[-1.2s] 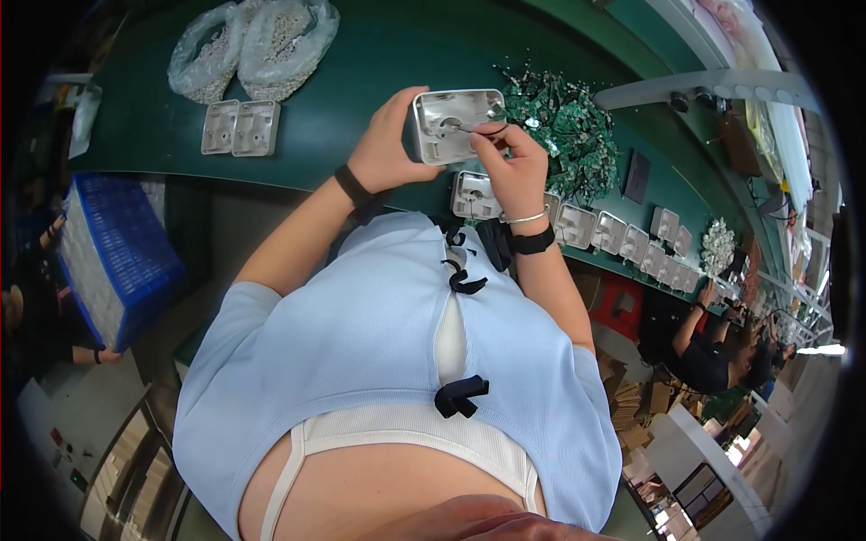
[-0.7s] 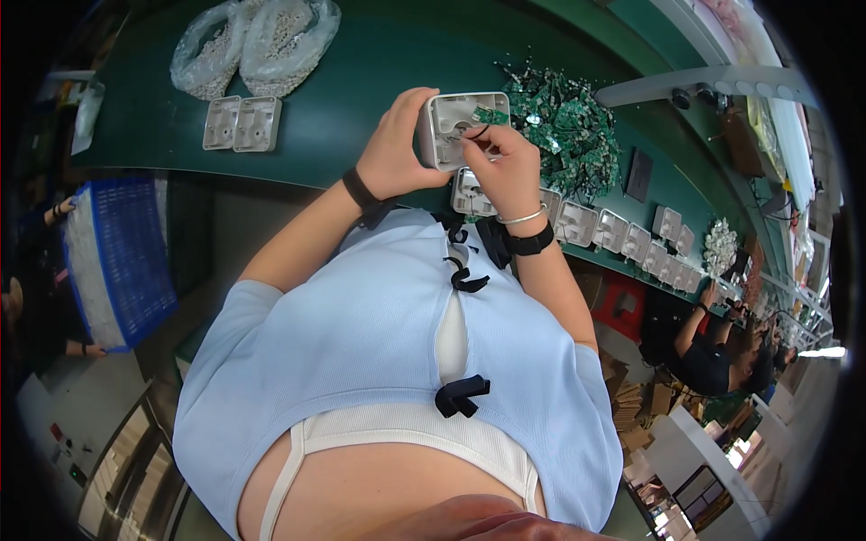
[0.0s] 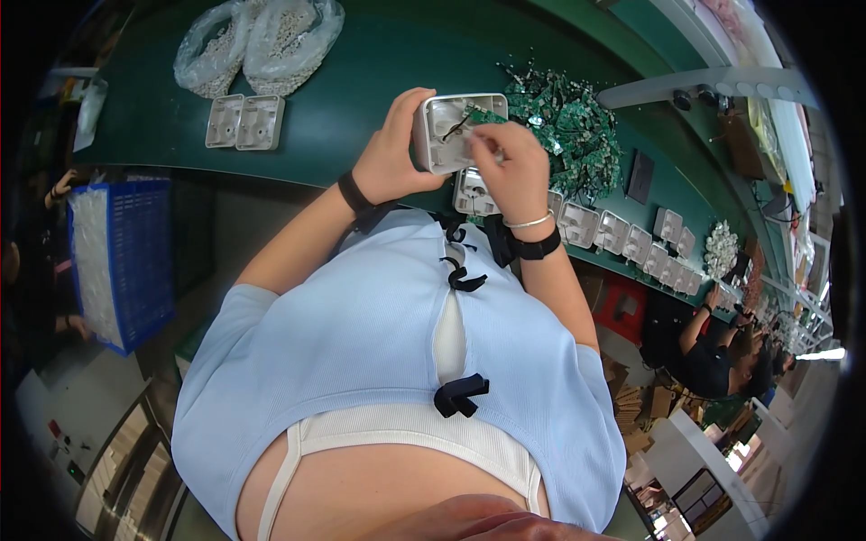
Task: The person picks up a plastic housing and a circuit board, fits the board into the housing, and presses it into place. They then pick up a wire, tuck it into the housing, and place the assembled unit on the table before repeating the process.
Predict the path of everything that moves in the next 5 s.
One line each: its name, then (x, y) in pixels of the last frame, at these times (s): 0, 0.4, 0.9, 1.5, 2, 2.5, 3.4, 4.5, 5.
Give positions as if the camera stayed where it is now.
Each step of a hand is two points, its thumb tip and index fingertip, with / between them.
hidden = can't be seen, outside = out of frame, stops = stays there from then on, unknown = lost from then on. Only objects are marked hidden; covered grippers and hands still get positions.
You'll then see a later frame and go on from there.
white plastic housing: (463, 131) (452, 127) (448, 123) (445, 109) (434, 115) (400, 153) (445, 165) (441, 174) (441, 174)
green circuit board with wire: (484, 116) (469, 115) (467, 124) (462, 163) (415, 170) (393, 198) (420, 201) stops
white plastic housing: (260, 122) (260, 122) (260, 122) (260, 122) (260, 122) (260, 122) (264, 121) (354, 141) (413, 109)
left hand: (442, 169)/(433, 92) (432, 171)/(433, 93) (428, 166)/(418, 91) (429, 158)/(405, 84) (400, 171)/(378, 97) (379, 198)/(361, 141) (276, 142)/(265, 140) (348, 173)/(317, 131) (393, 148)/(359, 81)
right hand: (473, 142)/(476, 133) (486, 122)/(490, 113) (468, 139)/(475, 125) (453, 168)/(450, 155) (415, 164)/(415, 153) (391, 194)/(393, 190) (420, 197)/(423, 192) (574, 117)/(569, 111) (510, 118)/(510, 110)

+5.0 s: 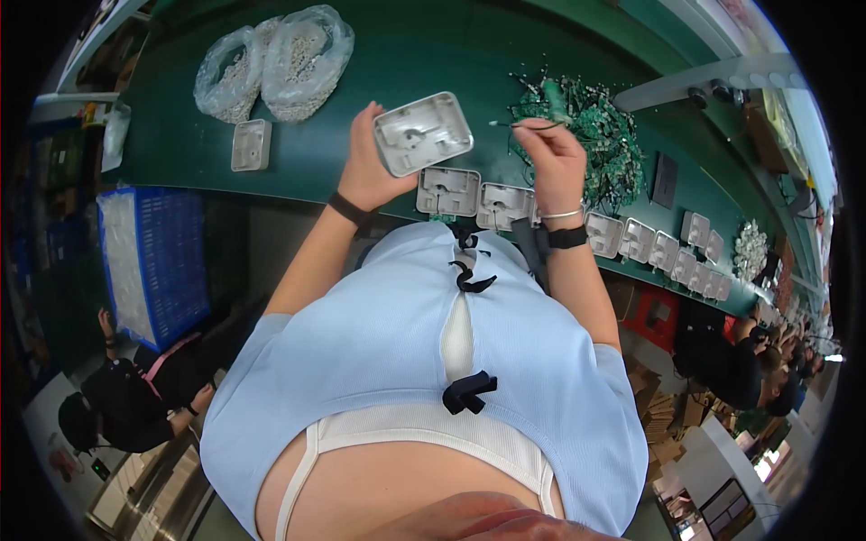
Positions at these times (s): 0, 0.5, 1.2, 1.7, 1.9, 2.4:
white plastic housing: (422, 134) (467, 137) (482, 140) (475, 131) stops
green circuit board with wire: (553, 103) (477, 116) (478, 119) (472, 118) stops
left hand: (413, 168)/(373, 105) (451, 177)/(429, 102) (470, 173)/(448, 103) stops
right hand: (523, 132)/(522, 124) (475, 154)/(474, 148) (472, 154)/(473, 147) (474, 148)/(478, 144) stops

